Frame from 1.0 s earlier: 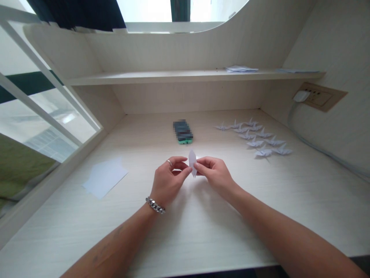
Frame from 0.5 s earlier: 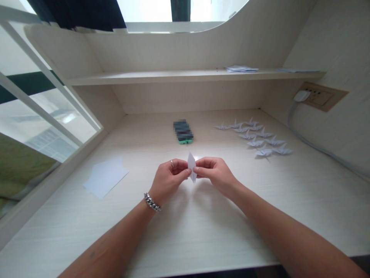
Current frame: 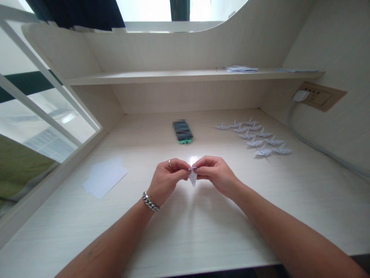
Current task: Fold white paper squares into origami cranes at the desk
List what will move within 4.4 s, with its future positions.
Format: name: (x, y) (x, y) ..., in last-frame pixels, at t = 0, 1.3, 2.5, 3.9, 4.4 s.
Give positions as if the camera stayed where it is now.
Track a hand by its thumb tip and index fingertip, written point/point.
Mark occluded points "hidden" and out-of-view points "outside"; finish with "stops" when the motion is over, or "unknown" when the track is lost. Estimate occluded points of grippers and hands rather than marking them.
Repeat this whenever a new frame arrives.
white origami paper crane: (193, 175) (193, 173) (193, 172) (192, 166) (190, 169)
left hand: (192, 172)/(191, 169) (193, 168)/(192, 169) (195, 169)/(194, 171) (190, 167)/(189, 169) (188, 166)/(185, 160)

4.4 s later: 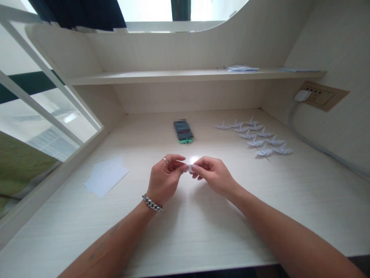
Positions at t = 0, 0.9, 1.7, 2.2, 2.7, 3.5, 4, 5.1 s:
white origami paper crane: (190, 168) (189, 160) (189, 159) (189, 161) (190, 163) (193, 165) (193, 171) (193, 173)
left hand: (188, 166)/(185, 159) (191, 164)/(189, 162) (192, 163)/(189, 163) (191, 164)/(190, 164) (189, 163)/(188, 163) (194, 168)/(191, 167) (194, 170)/(189, 165) (196, 170)/(193, 173)
right hand: (191, 167)/(192, 171) (192, 167)/(188, 163) (192, 165)/(190, 163) (191, 165)/(190, 163) (192, 164)/(190, 164) (192, 165)/(191, 162) (192, 166)/(192, 167) (192, 163)/(191, 168)

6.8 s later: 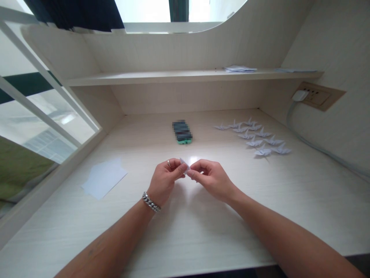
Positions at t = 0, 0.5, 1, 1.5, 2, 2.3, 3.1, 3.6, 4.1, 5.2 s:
white origami paper crane: (186, 167) (189, 167) (190, 169) (191, 172) (190, 177) (190, 179) (191, 176) (191, 176) (190, 172) (188, 168)
left hand: (189, 165)/(187, 170) (188, 164)/(193, 165) (192, 167)/(189, 168) (194, 169)/(191, 171) (195, 171)/(192, 175) (195, 173)/(193, 177) (195, 174)/(192, 176) (195, 175)/(190, 178) (193, 171)/(190, 171) (192, 168)/(189, 167)
right hand: (189, 171)/(189, 175) (190, 168)/(189, 169) (192, 169)/(191, 166) (192, 171)/(196, 167) (196, 175)/(193, 176) (196, 175)/(194, 178) (195, 172)/(194, 176) (194, 172)/(193, 176) (195, 172)/(188, 174) (192, 169)/(192, 173)

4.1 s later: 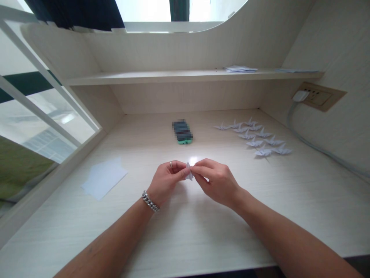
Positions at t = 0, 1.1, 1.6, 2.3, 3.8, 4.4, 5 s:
left hand: (193, 171)/(190, 172) (192, 169)/(189, 167) (194, 169)/(192, 170) (195, 171)/(192, 168) (193, 172)/(190, 170) (190, 165)/(188, 172) (188, 167)/(186, 164)
right hand: (196, 172)/(188, 174) (192, 170)/(193, 173) (195, 172)/(196, 176) (195, 168)/(194, 173) (193, 165)/(195, 171) (193, 168)/(192, 173) (198, 162)/(196, 167)

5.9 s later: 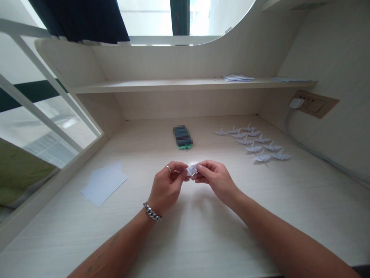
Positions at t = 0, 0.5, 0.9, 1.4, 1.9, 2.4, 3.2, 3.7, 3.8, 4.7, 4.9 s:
white origami paper crane: (192, 171) (190, 174) (190, 178) (192, 173) (196, 175) (191, 175) (190, 176) (192, 179) (193, 179) (193, 172) (193, 175)
left hand: (188, 172)/(187, 170) (188, 177)/(192, 172) (189, 178)/(197, 175) (189, 175)/(195, 170) (190, 178)/(198, 176) (189, 176)/(191, 171) (190, 177)/(188, 183) (194, 180)/(190, 186) (194, 178)/(190, 186) (190, 169)/(190, 180) (193, 173)/(193, 184)
right hand: (196, 166)/(196, 170) (194, 175)/(191, 176) (194, 177)/(190, 180) (196, 173)/(194, 169) (197, 179)/(196, 182) (194, 178)/(193, 185) (192, 176)/(199, 183) (193, 174)/(198, 189) (192, 175)/(198, 188) (197, 169)/(198, 181) (196, 172)/(197, 183)

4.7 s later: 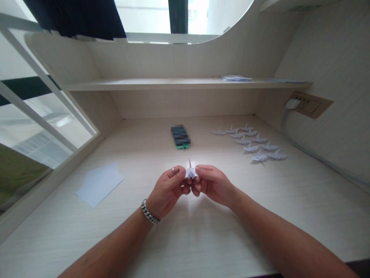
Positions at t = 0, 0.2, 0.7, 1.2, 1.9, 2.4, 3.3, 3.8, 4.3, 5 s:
white origami paper crane: (191, 172) (191, 175) (190, 171) (190, 171) (191, 169) (198, 163) (190, 162) (192, 163) (196, 161) (211, 152)
left hand: (188, 170)/(188, 180) (191, 173)/(191, 185) (187, 169)/(187, 180) (185, 168)/(185, 183) (188, 169)/(183, 179) (180, 164)/(175, 175) (186, 166)/(183, 173) (192, 171)/(189, 178) (190, 172)/(186, 176) (194, 190)/(195, 194)
right hand: (195, 169)/(196, 181) (194, 172)/(196, 183) (193, 170)/(193, 179) (197, 168)/(196, 181) (202, 160)/(202, 173) (205, 158)/(209, 165) (202, 159)/(204, 166) (196, 166)/(198, 170) (201, 162)/(203, 167) (215, 152)/(213, 155)

